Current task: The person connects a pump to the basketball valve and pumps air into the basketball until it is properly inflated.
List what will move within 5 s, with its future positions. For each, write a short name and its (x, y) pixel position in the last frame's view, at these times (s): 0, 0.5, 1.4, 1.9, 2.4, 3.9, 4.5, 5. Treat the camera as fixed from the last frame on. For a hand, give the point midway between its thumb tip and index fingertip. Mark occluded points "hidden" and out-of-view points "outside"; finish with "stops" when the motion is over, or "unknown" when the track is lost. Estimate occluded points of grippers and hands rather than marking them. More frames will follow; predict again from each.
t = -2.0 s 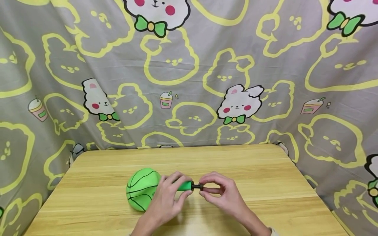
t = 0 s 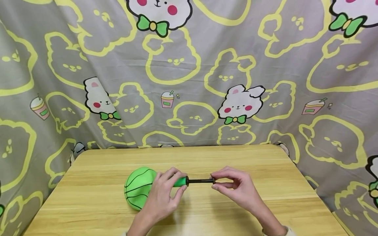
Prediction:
left hand: (188, 183) (191, 186) (190, 185) (181, 180) (181, 179) (187, 184) (185, 182) (181, 179)
right hand: (214, 184) (204, 187) (200, 185) (212, 179) (217, 177) (193, 185) (200, 182) (209, 179)

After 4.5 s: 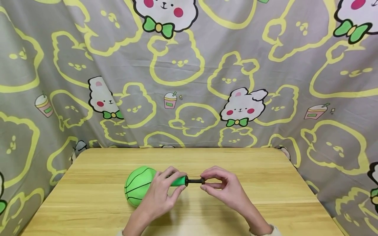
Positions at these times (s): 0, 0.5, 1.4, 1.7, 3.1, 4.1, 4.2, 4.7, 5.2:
right hand: (202, 184) (211, 181) (216, 180) (207, 183) (207, 183) (217, 179) (215, 180) (202, 183) (195, 185)

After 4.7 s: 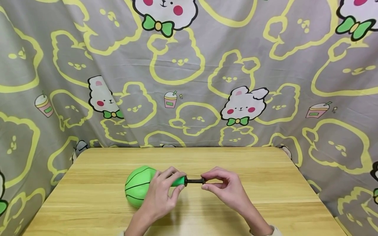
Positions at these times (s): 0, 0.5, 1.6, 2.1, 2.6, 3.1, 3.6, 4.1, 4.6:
left hand: (186, 182) (189, 184) (179, 179) (181, 180) (185, 182) (189, 186) (188, 184) (183, 180) (182, 180)
right hand: (203, 183) (195, 185) (217, 178) (219, 180) (208, 182) (197, 186) (200, 185) (212, 180) (218, 179)

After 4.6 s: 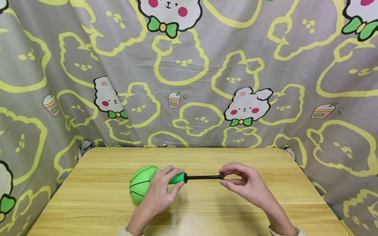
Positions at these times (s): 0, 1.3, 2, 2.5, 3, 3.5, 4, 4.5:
green and black hand pump: (183, 178) (189, 183) (188, 182) (184, 178) (184, 177) (187, 180) (191, 184) (190, 182)
left hand: (185, 180) (192, 185) (191, 183) (186, 179) (186, 179) (190, 182) (195, 186) (193, 184)
right hand: (222, 180) (200, 185) (207, 185) (222, 180) (221, 179) (211, 183) (202, 186) (204, 186)

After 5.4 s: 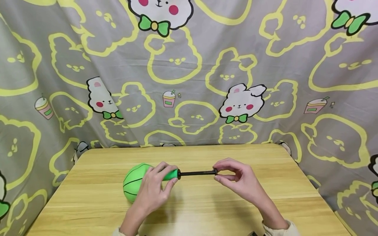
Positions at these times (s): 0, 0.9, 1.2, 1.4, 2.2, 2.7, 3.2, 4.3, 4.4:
green and black hand pump: (177, 174) (183, 179) (184, 180) (186, 182) (184, 180) (179, 175) (179, 176) (186, 182) (187, 182)
left hand: (178, 175) (185, 180) (188, 182) (190, 183) (188, 181) (181, 176) (182, 177) (191, 184) (192, 185)
right hand: (216, 175) (206, 180) (202, 182) (199, 184) (205, 183) (218, 177) (218, 178) (199, 185) (198, 186)

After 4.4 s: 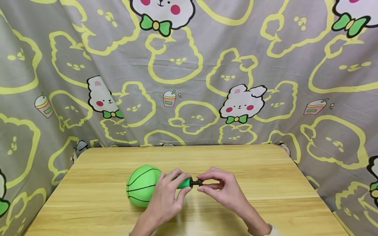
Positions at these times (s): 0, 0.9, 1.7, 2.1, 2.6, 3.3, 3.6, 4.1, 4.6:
green and black hand pump: (187, 182) (181, 178) (179, 175) (181, 178) (184, 180) (186, 182) (185, 181) (181, 177) (179, 175)
left hand: (192, 184) (184, 179) (181, 177) (184, 179) (188, 181) (192, 183) (190, 183) (183, 178) (181, 177)
right hand: (199, 185) (209, 181) (219, 177) (214, 180) (206, 182) (199, 185) (202, 184) (211, 180) (220, 177)

